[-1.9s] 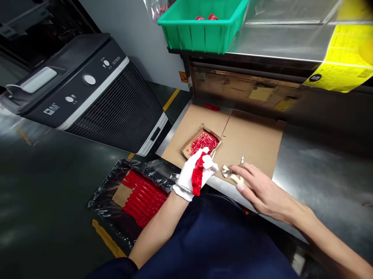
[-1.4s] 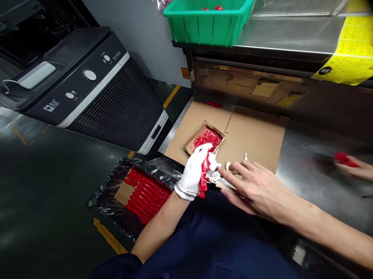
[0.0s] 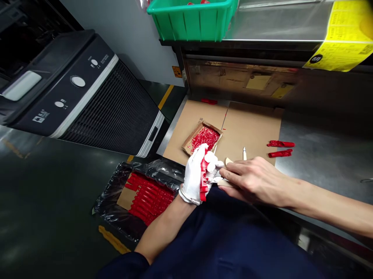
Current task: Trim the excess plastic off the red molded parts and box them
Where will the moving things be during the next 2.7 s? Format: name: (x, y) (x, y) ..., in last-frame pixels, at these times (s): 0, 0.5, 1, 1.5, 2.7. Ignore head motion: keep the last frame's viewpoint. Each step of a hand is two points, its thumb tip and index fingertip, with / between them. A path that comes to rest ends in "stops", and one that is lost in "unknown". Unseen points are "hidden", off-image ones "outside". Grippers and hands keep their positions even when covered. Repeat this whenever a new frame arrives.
red molded plastic part: (204, 178) (205, 177) (205, 177) (205, 167) (203, 153)
cream-handled cutting nippers: (221, 178) (223, 179) (221, 179) (221, 172) (215, 162)
left hand: (206, 145)/(206, 161) (206, 146)/(207, 163) (206, 148)/(205, 163) (206, 141)/(205, 155) (205, 130)/(202, 142)
right hand: (223, 185)/(230, 182) (225, 186)/(232, 181) (222, 182)/(230, 180) (224, 173)/(229, 171) (219, 152)/(222, 153)

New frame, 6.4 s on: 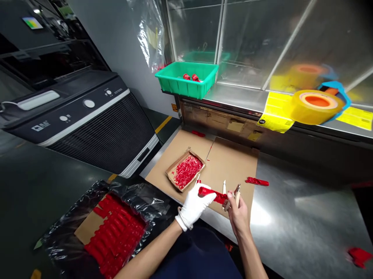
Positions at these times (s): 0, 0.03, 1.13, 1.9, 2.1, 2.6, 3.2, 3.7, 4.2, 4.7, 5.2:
red molded plastic part: (213, 195) (209, 194) (162, 203) (168, 207) (169, 205) (172, 201) (166, 162) (172, 177) (171, 180) (169, 188) (167, 194)
cream-handled cutting nippers: hidden hidden (185, 211) (187, 213) (189, 209) (188, 200) (197, 174) (191, 184) (187, 188) (186, 194) (185, 199)
left hand: (215, 193)/(210, 190) (210, 190)/(206, 189) (175, 185)/(177, 181) (185, 189)/(179, 195) (182, 183)/(178, 191) (181, 178)/(178, 185) (175, 158)/(172, 162) (179, 160)/(183, 157) (180, 163)/(182, 162) (182, 168)/(181, 177) (181, 170)/(179, 180)

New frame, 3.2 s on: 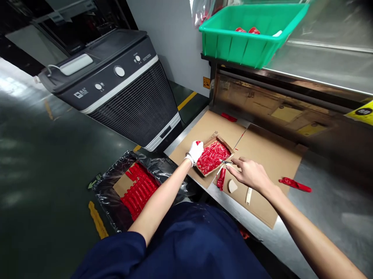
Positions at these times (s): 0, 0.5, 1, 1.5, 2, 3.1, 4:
red molded plastic part: (198, 145) (215, 168) (214, 171) (212, 180) (212, 186) (210, 184) (212, 179)
cream-handled cutting nippers: (231, 164) (235, 179) (230, 182) (226, 188) (228, 194) (226, 192) (226, 191)
left hand: (205, 142)/(202, 146) (224, 148)/(226, 145) (225, 152)/(226, 152) (226, 158)/(224, 168) (226, 161)/(224, 173) (220, 156)/(215, 172) (221, 154)/(219, 164)
right hand: (230, 165)/(232, 164) (235, 186)/(234, 171) (231, 188)/(235, 177) (232, 194)/(234, 191) (230, 200)/(238, 195) (227, 199)/(237, 193) (232, 197)/(237, 194)

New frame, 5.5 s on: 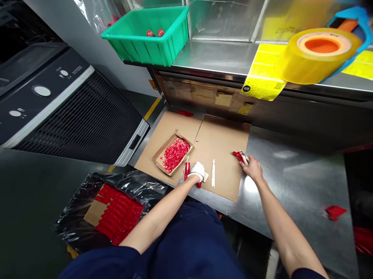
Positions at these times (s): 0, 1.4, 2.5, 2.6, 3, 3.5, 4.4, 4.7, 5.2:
red molded plastic part: (240, 157) (158, 181) (122, 201) (122, 203) (125, 206) (132, 205) (141, 205) (134, 206) (130, 208)
cream-handled cutting nippers: (245, 159) (187, 172) (160, 198) (159, 199) (160, 204) (160, 204) (166, 205) (162, 206) (161, 206)
right hand: (241, 160)/(245, 158) (177, 178)/(183, 175) (161, 207)/(161, 187) (159, 210)/(160, 190) (157, 212)/(162, 193) (159, 210)/(166, 199) (163, 209)/(175, 203) (159, 211)/(170, 202) (158, 209)/(168, 200)

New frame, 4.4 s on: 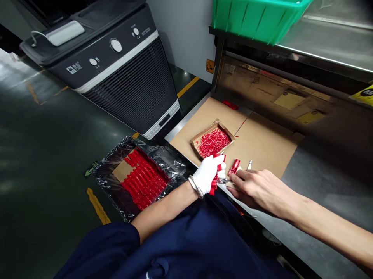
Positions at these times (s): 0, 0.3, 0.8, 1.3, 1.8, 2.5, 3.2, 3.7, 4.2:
red molded plastic part: (215, 175) (215, 173) (216, 174) (216, 176) (217, 178) (216, 171) (205, 143) (208, 144) (222, 161)
cream-handled cutting nippers: (229, 183) (232, 183) (231, 182) (232, 182) (231, 185) (228, 175) (219, 141) (267, 168) (271, 178)
slim cream trimming knife: (249, 166) (249, 166) (249, 166) (249, 166) (249, 166) (249, 166) (249, 166) (249, 166) (257, 167)
left hand: (228, 156)/(220, 162) (232, 155)/(222, 161) (232, 152)/(220, 162) (233, 155)/(222, 164) (237, 160)/(225, 166) (230, 151)/(222, 160) (208, 124)/(208, 130) (216, 130)/(215, 136) (229, 167)/(232, 156)
right hand: (230, 186)/(237, 185) (231, 186)/(238, 182) (230, 184)/(235, 179) (234, 185)/(235, 176) (245, 183)/(236, 179) (229, 176)/(236, 177) (218, 147)/(222, 148) (262, 168)/(268, 170) (245, 168)/(249, 168)

